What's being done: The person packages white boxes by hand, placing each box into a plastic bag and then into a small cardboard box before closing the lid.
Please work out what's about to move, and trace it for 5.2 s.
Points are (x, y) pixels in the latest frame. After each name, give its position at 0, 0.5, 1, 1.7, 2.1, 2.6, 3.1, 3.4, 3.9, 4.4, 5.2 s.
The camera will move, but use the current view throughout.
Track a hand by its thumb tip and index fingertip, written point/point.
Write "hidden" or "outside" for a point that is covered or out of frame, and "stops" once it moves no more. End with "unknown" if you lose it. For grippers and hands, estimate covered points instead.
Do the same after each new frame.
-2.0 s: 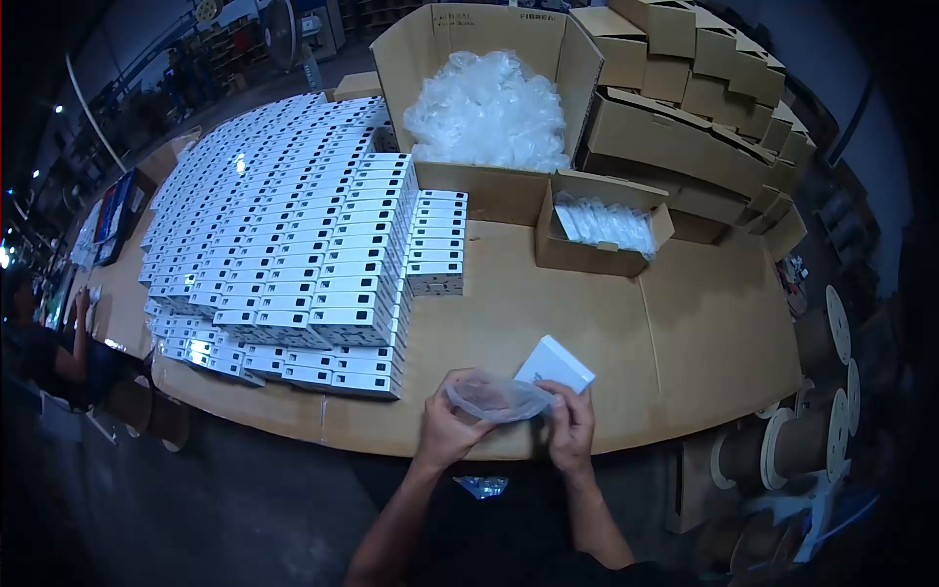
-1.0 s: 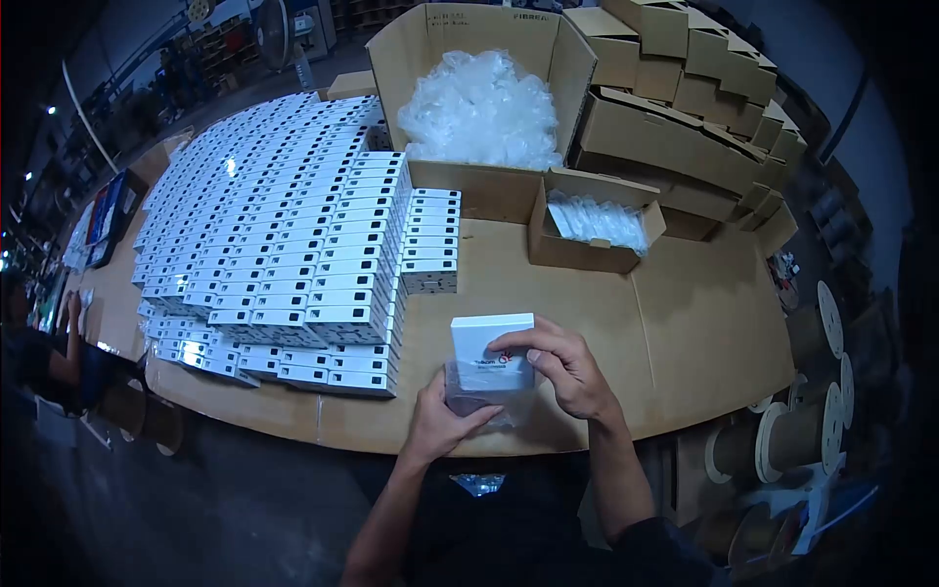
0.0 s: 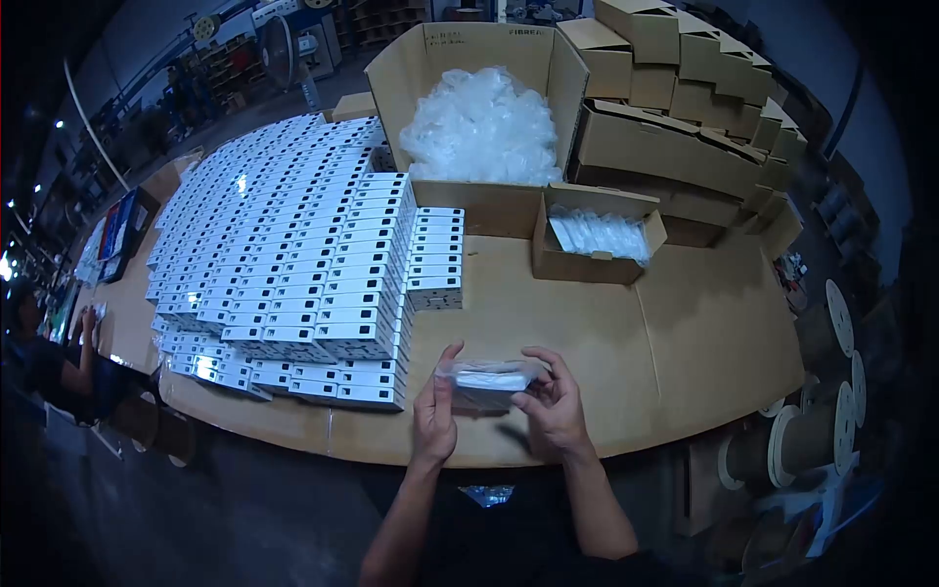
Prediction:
small white box: (489, 386) (491, 396) (488, 395) (518, 373) (557, 289) (570, 206) (557, 210) (546, 226) stops
clear plastic bag: (489, 383) (488, 392) (485, 389) (516, 374) (555, 286) (567, 201) (557, 205) (549, 224) stops
small white box: (436, 293) (436, 293) (436, 293) (436, 293) (436, 293) (436, 293) (436, 293) (436, 293) (436, 293) (435, 296) (515, 272)
left hand: (437, 375)/(453, 347) (469, 380)/(482, 381) (445, 370)/(472, 374) (503, 380)/(508, 365) (525, 321)/(517, 287) (533, 263)/(553, 215) (518, 262)/(521, 226) (503, 256)/(519, 228) (503, 261)/(501, 231) (451, 326)/(440, 289) (509, 276)/(501, 254)
right hand: (516, 390)/(519, 361) (511, 393)/(500, 385) (507, 405)/(502, 379) (548, 385)/(545, 370) (586, 302)/(588, 287) (578, 226)/(590, 219) (554, 226)/(563, 217) (550, 251)/(553, 237) (548, 260)/(549, 223) (483, 308)/(474, 260) (529, 277)/(512, 280)

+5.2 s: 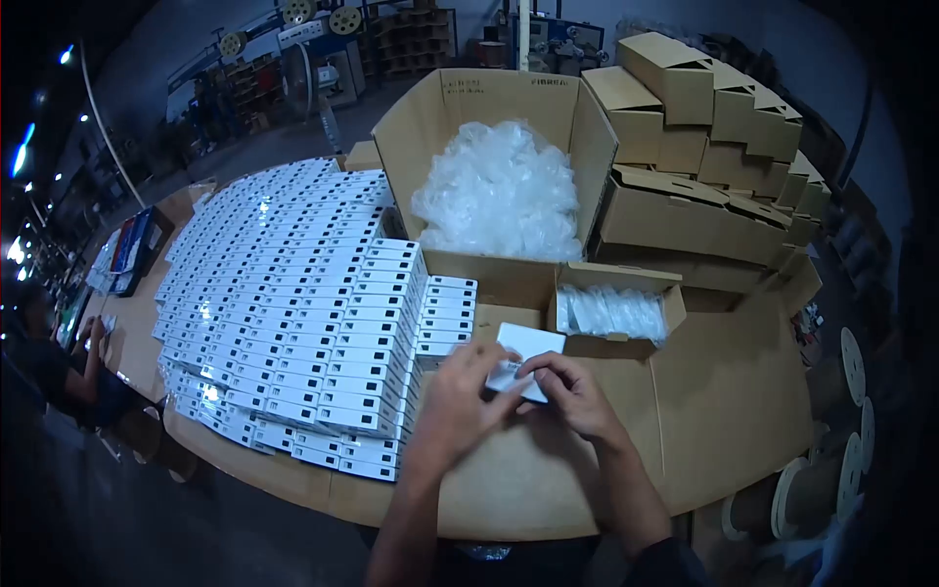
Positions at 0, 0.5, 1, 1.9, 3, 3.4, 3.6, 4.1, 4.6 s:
small white box: (525, 361) (555, 169) (527, 123) (528, 151) (535, 475) (541, 476) (555, 474) (550, 465) (554, 453)
clear plastic bag: hidden (488, 148) (490, 138) (482, 148) (493, 518) (501, 498) (514, 473) (490, 488) (494, 498)
left hand: (517, 380)/(510, 357) (481, 157)/(472, 147) (481, 126)/(476, 117) (475, 89)/(468, 94) (496, 527)/(498, 495) (459, 463)/(452, 448) (474, 489)/(462, 471) (487, 509)/(483, 478) (496, 509)/(492, 490)
right hand: (539, 371)/(521, 373) (555, 184)/(537, 164) (500, 142)/(511, 118) (507, 169)/(515, 160) (535, 517)/(526, 505) (531, 509)/(530, 498) (532, 497)/(534, 488) (525, 499)/(530, 498) (567, 489)/(557, 481)

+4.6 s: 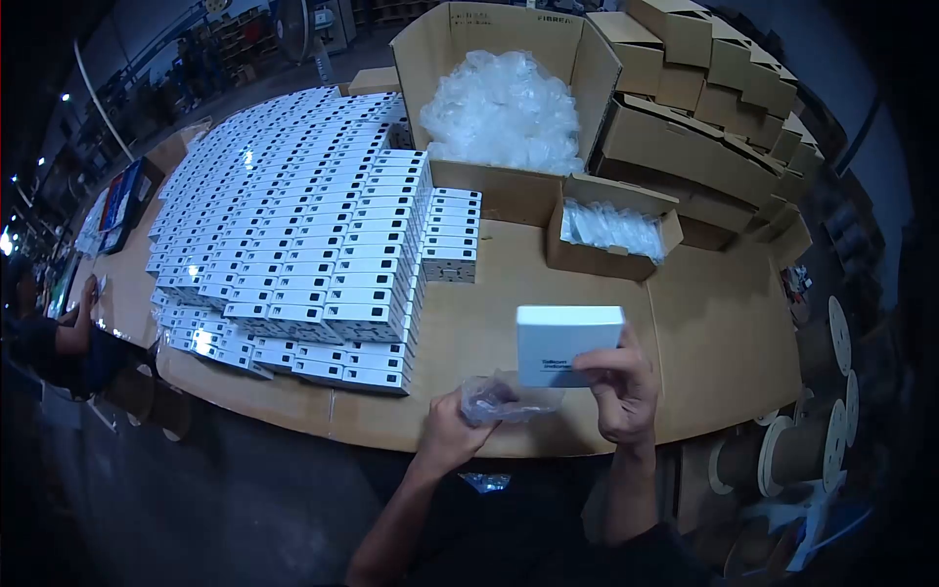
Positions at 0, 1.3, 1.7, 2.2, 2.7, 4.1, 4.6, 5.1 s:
small white box: (568, 345) (504, 372) (510, 377) (499, 382) (514, 372) (518, 401) (565, 323) (612, 175)
clear plastic bag: (506, 401) (494, 384) (503, 392) (496, 382) (511, 364) (515, 401) (564, 325) (610, 172)
left hand: (508, 413)/(504, 391) (446, 374)/(461, 342) (461, 379)/(461, 357) (450, 370)/(450, 364) (457, 369)/(443, 347) (500, 413)/(506, 387) (544, 340)/(541, 306) (570, 225)/(543, 187)
right hand: (587, 375)/(581, 358) (540, 368)/(533, 360) (547, 369)/(542, 363) (547, 364)/(537, 359) (521, 379)/(534, 356) (518, 414)/(517, 388) (583, 348)/(577, 325) (603, 222)/(615, 202)

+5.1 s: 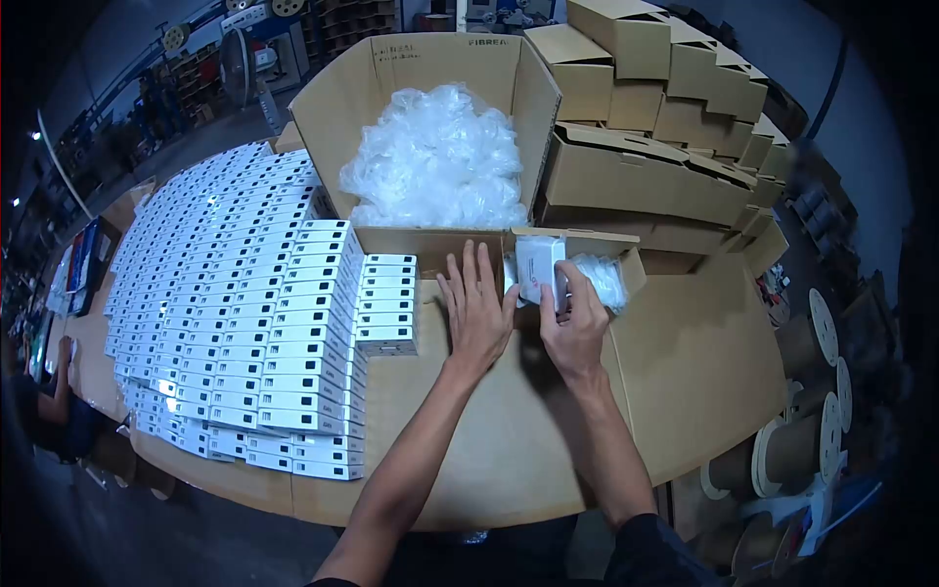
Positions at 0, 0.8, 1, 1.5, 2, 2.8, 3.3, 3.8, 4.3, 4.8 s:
small white box: (540, 269) (514, 272) (475, 446) (475, 446) (475, 446) (475, 446) hidden hidden hidden hidden
clear plastic bag: (537, 266) (515, 269) (477, 443) (477, 443) (477, 443) (477, 443) hidden hidden hidden hidden
small cardboard box with lid: (577, 277) (577, 277) (572, 278) (552, 322) (536, 390) (514, 420) (508, 416) (510, 418) (512, 425) (513, 430)
left hand: (514, 287)/(480, 248) (507, 288)/(495, 286) (506, 289)/(491, 280) (481, 341)/(473, 331) (467, 399)/(460, 367) (495, 468)/(444, 381) (493, 464)/(455, 370) (501, 451)/(436, 363) (472, 459)/(452, 429) (471, 466)/(464, 442)
right hand: (548, 287)/(561, 264) (521, 294)/(525, 272) (523, 322)/(525, 274) (627, 344)/(657, 331) (617, 397)/(597, 391) (551, 469)/(593, 396) (531, 464)/(571, 397) (508, 462)/(567, 399) (544, 436)/(584, 411) (516, 485)/(520, 478)

